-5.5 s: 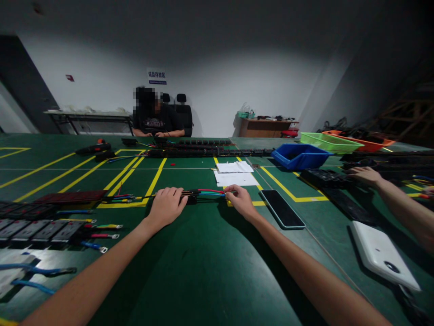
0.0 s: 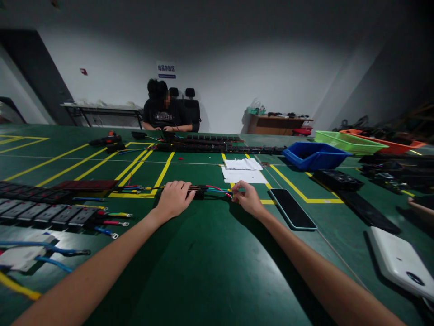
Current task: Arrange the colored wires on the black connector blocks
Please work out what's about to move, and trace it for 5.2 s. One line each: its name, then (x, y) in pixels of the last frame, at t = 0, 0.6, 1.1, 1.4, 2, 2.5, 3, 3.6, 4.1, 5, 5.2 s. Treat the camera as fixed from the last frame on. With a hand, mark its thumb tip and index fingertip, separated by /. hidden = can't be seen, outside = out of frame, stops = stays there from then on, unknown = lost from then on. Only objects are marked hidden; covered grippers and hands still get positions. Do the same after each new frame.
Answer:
right hand: (235, 195)/(234, 192) (233, 189)/(232, 185) (237, 188)/(233, 186) (237, 187)/(234, 185) (232, 189)/(230, 182) (234, 189)/(234, 192) (233, 186)/(232, 187) (234, 187)/(231, 190) (232, 190)/(229, 187) (233, 189)/(231, 186) (229, 190)/(227, 184)

